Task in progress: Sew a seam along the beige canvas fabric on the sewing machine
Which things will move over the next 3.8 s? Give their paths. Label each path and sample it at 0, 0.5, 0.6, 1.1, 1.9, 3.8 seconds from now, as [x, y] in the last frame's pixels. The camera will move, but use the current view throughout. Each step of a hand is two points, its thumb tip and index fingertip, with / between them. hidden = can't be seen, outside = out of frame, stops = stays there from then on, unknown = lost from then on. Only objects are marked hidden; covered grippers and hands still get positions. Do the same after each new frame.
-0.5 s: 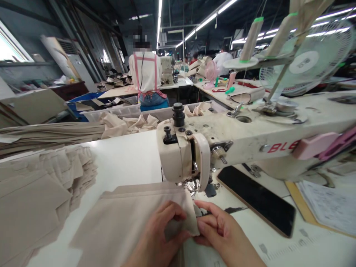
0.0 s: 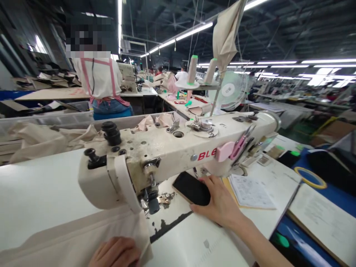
right hand: [195, 203]/[199, 181] [134, 250]/[139, 234] [122, 250]/[127, 244] [129, 252]/[139, 245] [136, 266]/outside outside/[127, 266]

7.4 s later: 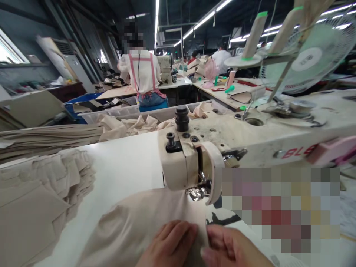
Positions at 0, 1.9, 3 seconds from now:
beige canvas fabric piece: [145, 228] [133, 216] [136, 210]
left hand: [187, 242]/[199, 226] [180, 198]/[180, 197] [185, 208]/[193, 208]
right hand: [194, 244]/[193, 241] [204, 218]/[189, 210] [211, 223]/[188, 208]

